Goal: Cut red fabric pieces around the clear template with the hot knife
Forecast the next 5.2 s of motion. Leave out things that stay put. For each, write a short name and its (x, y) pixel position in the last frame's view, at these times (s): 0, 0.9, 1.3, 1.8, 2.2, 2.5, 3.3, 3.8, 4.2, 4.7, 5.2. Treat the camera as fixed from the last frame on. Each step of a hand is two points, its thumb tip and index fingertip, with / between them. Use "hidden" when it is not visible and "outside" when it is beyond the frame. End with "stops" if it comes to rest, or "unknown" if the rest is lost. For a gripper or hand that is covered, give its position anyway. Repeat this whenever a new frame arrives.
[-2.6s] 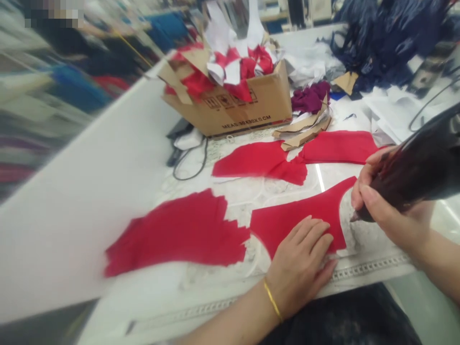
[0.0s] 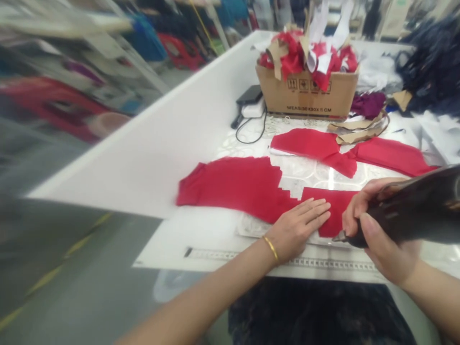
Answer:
black hot knife: (413, 209) (411, 210) (410, 211) (437, 213) (456, 214) outside (427, 177) (354, 130) (349, 131) (348, 147) (345, 146)
left hand: (307, 221)/(331, 215) (305, 220)/(328, 215) (305, 220)/(327, 217) (304, 219)/(326, 216) (301, 219)/(327, 215) (302, 219)/(326, 216) (298, 224)/(321, 220) (301, 230)/(321, 222) (299, 228)/(320, 220) (283, 214)/(299, 201) (293, 218)/(310, 209)

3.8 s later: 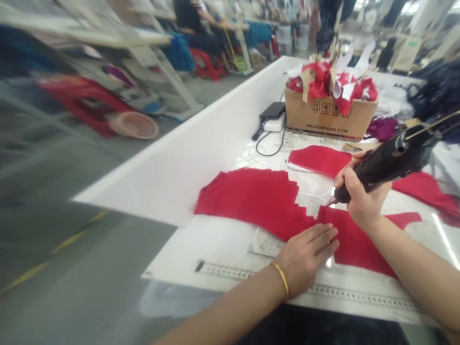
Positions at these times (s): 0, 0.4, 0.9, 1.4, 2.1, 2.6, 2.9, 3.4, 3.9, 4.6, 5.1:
black hot knife: (388, 161) (383, 162) (386, 179) (383, 177) (397, 196) (409, 212) (411, 185) (406, 167) (427, 174) (458, 180) outside
left hand: (318, 251)/(339, 244) (317, 250)/(338, 243) (302, 233)/(318, 220) (312, 238)/(328, 230) (317, 247)/(331, 240) (322, 259)/(335, 255) (332, 261)/(343, 250) (339, 245)/(340, 230) (357, 249)/(357, 237) (379, 246)/(377, 239) (379, 247)/(384, 241)
right hand: (344, 168)/(352, 164) (339, 169)/(348, 164) (341, 185)/(351, 174) (334, 185)/(348, 178) (344, 201)/(360, 193) (356, 216)/(369, 209) (368, 187)/(379, 175) (361, 172)/(372, 163) (383, 174)/(392, 167) (413, 176)/(419, 176) (435, 179)/(447, 171)

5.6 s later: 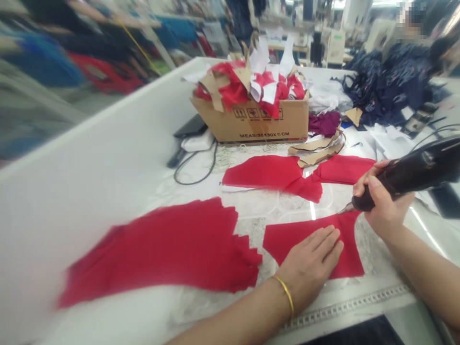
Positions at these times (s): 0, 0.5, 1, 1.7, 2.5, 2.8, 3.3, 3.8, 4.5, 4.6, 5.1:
black hot knife: (410, 172) (419, 170) (431, 166) (437, 157) hidden hidden hidden hidden outside stops
red fabric piece: (320, 241) (320, 241) (320, 241) (324, 249) (288, 308) (208, 215) (190, 258) (175, 249) stops
left hand: (332, 255)/(342, 244) (351, 247)/(356, 234) (350, 249)/(356, 236) (298, 231)/(293, 239) (252, 316)/(238, 333) (68, 259)/(107, 244) (113, 258)/(136, 265) (126, 275)/(153, 254) (220, 227)/(226, 211) (286, 208)/(293, 201) (335, 193)/(333, 201)
right hand: (367, 176)/(375, 169) (377, 172)/(388, 164) (391, 166)/(399, 159) (393, 162)/(411, 153) (328, 213)/(327, 219) (293, 206)/(293, 207) (264, 253)/(266, 260) (298, 261)/(300, 268) (344, 193)/(338, 181) (349, 190)/(344, 181) (360, 183)/(355, 180)

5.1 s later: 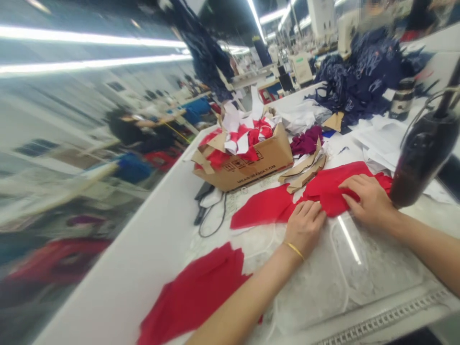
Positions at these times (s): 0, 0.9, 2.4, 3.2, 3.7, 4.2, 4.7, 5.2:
red fabric piece: (338, 187) (323, 246) (307, 280) (307, 280) (307, 280) hidden hidden hidden
red fabric piece: hidden (337, 185) (337, 185) (339, 187) (312, 251) (309, 255) (312, 260) (313, 261)
left hand: (321, 213)/(324, 219) (313, 322)/(310, 270) (328, 296)/(325, 262) (297, 220)/(297, 214) (304, 253)/(296, 237) (277, 254)/(284, 254) (278, 281)/(291, 279) (280, 281)/(290, 280)
right hand: (345, 194)/(339, 192) (345, 191)/(341, 188) (312, 214)/(312, 217) (316, 210)/(315, 213) (355, 248)/(355, 255) (377, 247)/(377, 252) (392, 249)/(388, 251) (399, 251)/(395, 254)

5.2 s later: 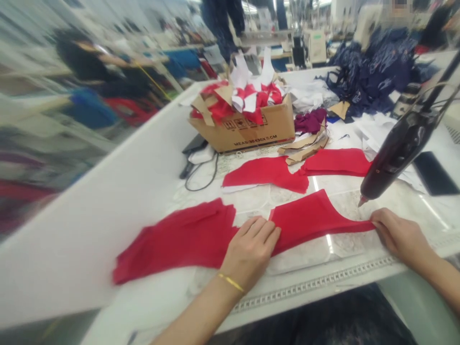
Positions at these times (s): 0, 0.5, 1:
left hand: (273, 231)/(280, 234) (261, 238)/(267, 242) (275, 235)/(282, 237)
right hand: (378, 221)/(373, 225) (370, 221)/(362, 226) (380, 221)/(378, 224)

